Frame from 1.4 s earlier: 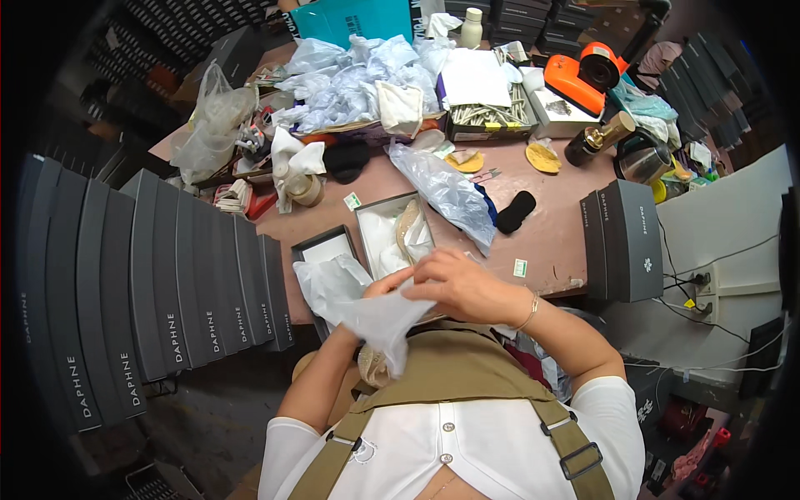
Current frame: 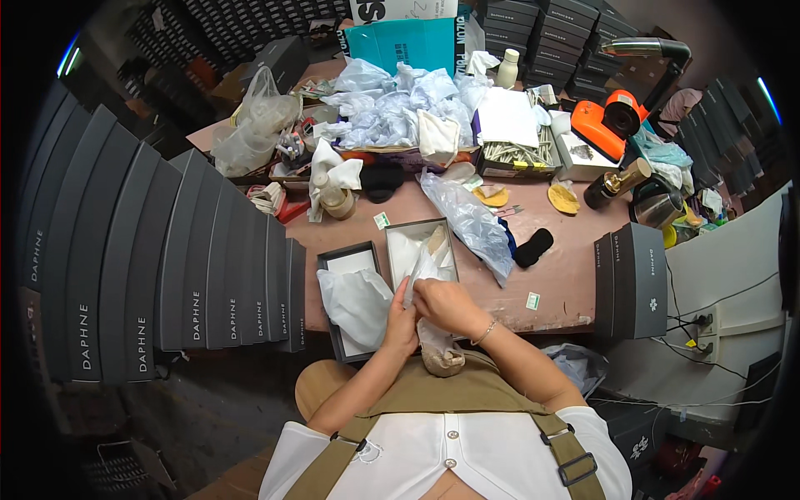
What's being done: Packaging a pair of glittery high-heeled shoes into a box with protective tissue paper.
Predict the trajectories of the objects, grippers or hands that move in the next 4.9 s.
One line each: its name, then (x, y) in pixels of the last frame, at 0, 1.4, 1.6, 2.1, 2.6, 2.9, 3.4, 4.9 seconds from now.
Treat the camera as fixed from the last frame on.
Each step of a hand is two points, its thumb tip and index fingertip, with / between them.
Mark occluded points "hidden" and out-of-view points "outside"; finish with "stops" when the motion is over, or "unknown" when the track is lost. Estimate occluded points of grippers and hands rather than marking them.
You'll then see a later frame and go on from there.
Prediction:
glittery gold high-heeled shoe: (435, 332) (425, 330) (409, 336) (356, 293) stops
thin white tissue paper sheet: (425, 272) (408, 269) (402, 273) (356, 262) stops
thin white tissue paper sheet: (470, 222) (470, 222) (470, 222) (462, 210) (439, 267) (435, 288) (447, 311) (444, 297)
left hand: (421, 303)/(409, 276) (419, 292)/(406, 264) (416, 294)/(407, 267) (347, 270)/(340, 237) (423, 271)/(442, 260) (415, 280)/(412, 275) (376, 296)/(374, 294) (351, 287)/(350, 285)
right hand: (416, 299)/(421, 293) (439, 297)/(435, 263) (433, 304)/(429, 269) (466, 258)/(481, 224) (454, 284)/(460, 281) (458, 318)/(464, 304) (520, 303)/(519, 302) (542, 294)/(538, 289)

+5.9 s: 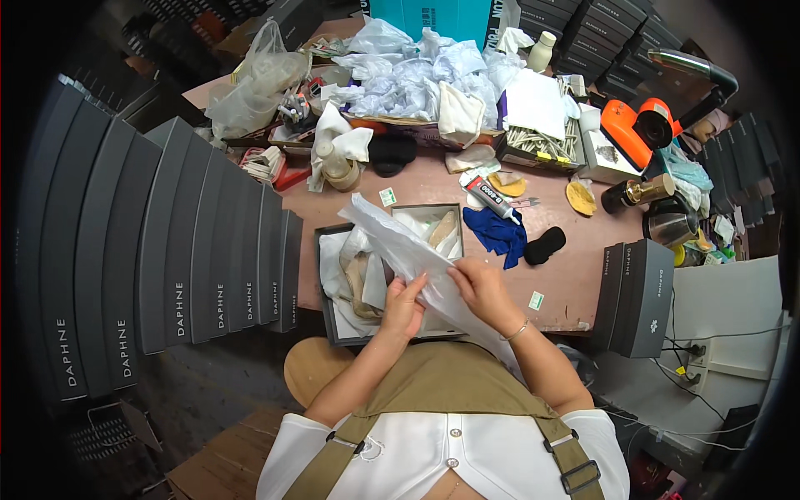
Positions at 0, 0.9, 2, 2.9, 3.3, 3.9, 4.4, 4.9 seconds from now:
glittery gold high-heeled shoe: (440, 234) (440, 253) (393, 304) (449, 348) (417, 358) (392, 366) (400, 361) (427, 324)
thin white tissue paper sheet: (428, 272) (465, 284) (472, 262) (449, 287) (427, 327) (450, 322) (460, 328) (450, 292)
left hand: (424, 273)/(423, 262) (442, 268)/(438, 267) (381, 318)/(394, 279) (459, 331)/(467, 310) (440, 316)/(458, 293) (426, 331)/(433, 298) (431, 335)/(438, 301) (424, 276)/(415, 248)
right hand: (451, 276)/(452, 269) (479, 284)/(480, 275) (464, 236)/(453, 227) (515, 306)/(502, 294) (470, 318)/(452, 299) (447, 358)/(441, 345) (494, 310)/(494, 309) (450, 262)/(455, 259)

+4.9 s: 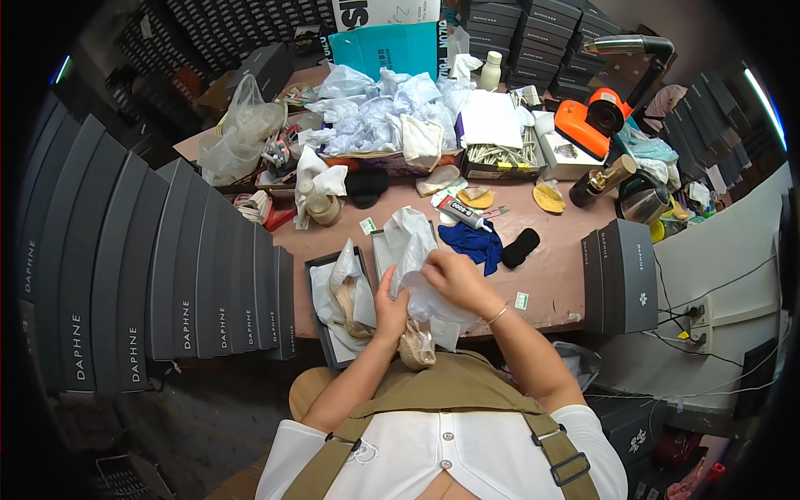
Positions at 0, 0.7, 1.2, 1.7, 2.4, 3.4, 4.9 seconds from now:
glittery gold high-heeled shoe: (416, 332) (435, 333) (425, 332) (425, 326) (427, 327) (529, 257) (531, 379)
thin white tissue paper sheet: (432, 300) (427, 288) (403, 277) (406, 273) (413, 270) (500, 219) hidden
white fabric shoe bag: (408, 242) (408, 242) (408, 242) (408, 242) (408, 242) (423, 275) (533, 363)
left hand: (408, 290)/(397, 267) (421, 300)/(411, 269) (404, 294)/(395, 268) (414, 295)/(393, 263) (412, 292)/(397, 257) (389, 221)/(393, 224) (467, 325)/(502, 304)
right hand: (426, 269)/(431, 266) (435, 327)/(429, 318) (421, 298)/(416, 266) (427, 291)/(423, 261) (442, 298)/(433, 263) (586, 282)/(552, 263) (551, 394)/(533, 369)

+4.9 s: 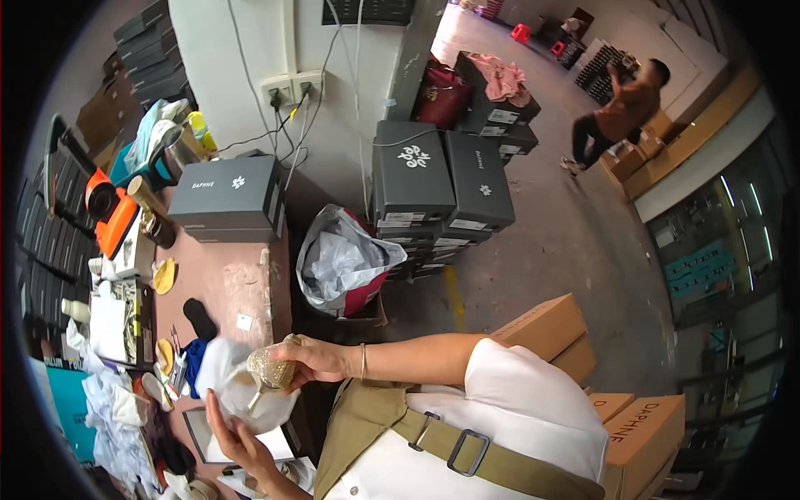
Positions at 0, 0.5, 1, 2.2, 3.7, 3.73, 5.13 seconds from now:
glittery gold high-heeled shoe: (260, 482) (260, 482) (260, 482) (252, 481) (229, 483) (232, 483) hidden
glittery gold high-heeled shoe: (265, 370) (290, 350) hidden hidden hidden hidden hidden
white fabric shoe bag: (290, 475) (290, 475) (290, 475) outside outside outside (196, 471)
white fabric shoe bag: (235, 385) (255, 356) (247, 361) (189, 329) stops
left hand: (230, 425)/(204, 396) (244, 394)/(235, 366) (322, 393)/(295, 367) (277, 493)/(273, 490) outside outside (247, 451)/(238, 450)
right hand: (279, 348)/(262, 361) (328, 298)/(302, 327) (289, 378)/(266, 362) (260, 451)/(244, 447) (201, 438)/(226, 456) (205, 445)/(229, 458) (233, 449)/(206, 444)

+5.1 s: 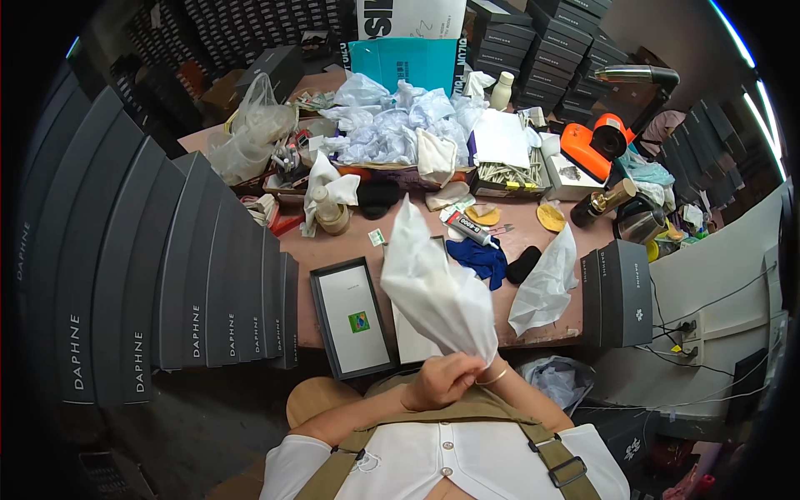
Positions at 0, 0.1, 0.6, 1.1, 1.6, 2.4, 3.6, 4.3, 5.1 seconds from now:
white fabric shoe bag: (435, 287) (442, 272) (464, 292) (346, 255) (505, 331) (410, 310) (420, 328) hidden hidden
white fabric shoe bag: (546, 285) (546, 285) (546, 285) (546, 285) (546, 285) (546, 285) (484, 297) (416, 303) hidden
gray DAPHNE shoebox lid: (354, 317) (354, 317) (354, 317) (354, 317) (354, 317) (354, 317) (354, 317) (350, 316) (431, 297)
left hand: (476, 371)/(480, 364) (450, 349)/(452, 343) (482, 393)/(491, 379) (364, 291)/(358, 278) (417, 309)/(431, 303) (416, 328)/(420, 324) (445, 291)/(435, 254) (389, 343)/(379, 340) (393, 320)/(394, 316)
right hand: (441, 322)/(448, 292) (453, 302)/(448, 283) (462, 292)/(443, 273) (464, 311)/(440, 308) (526, 337)/(523, 319) (426, 351)/(433, 327) (546, 342)/(532, 295) (435, 322)/(434, 292) (440, 300)/(444, 294)

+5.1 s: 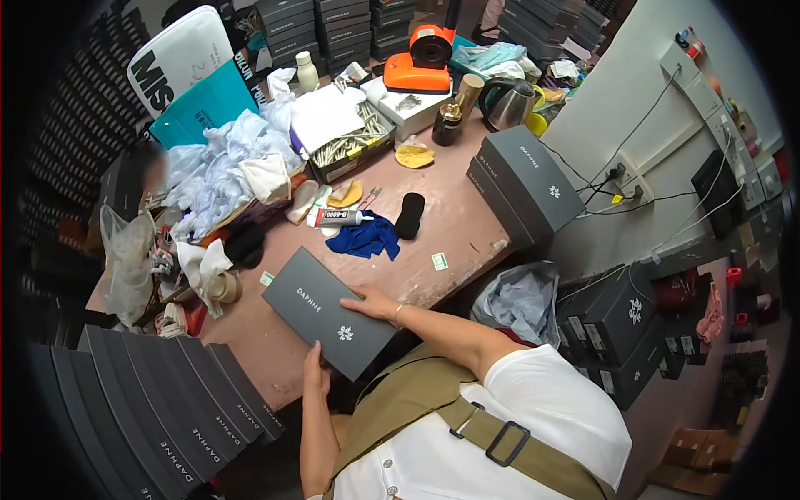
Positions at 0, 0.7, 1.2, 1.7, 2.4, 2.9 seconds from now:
gray shoebox with white interior: (330, 320) (484, 228) (463, 237) hidden hidden hidden
gray DAPHNE shoebox lid: (328, 311) (487, 221) (468, 230) hidden hidden hidden
small black stamp: hidden hidden hidden (167, 250) (166, 277) outside
left hand: (325, 344)/(327, 338) (459, 295)/(455, 285) (385, 394)/(377, 390) (394, 437)/(394, 435) (335, 411)/(325, 416) outside
right hand: (348, 301)/(352, 291) (443, 251)/(436, 230) (294, 311)/(286, 305) (175, 258)/(175, 259) (175, 285)/(179, 282) (308, 486)/(271, 485)

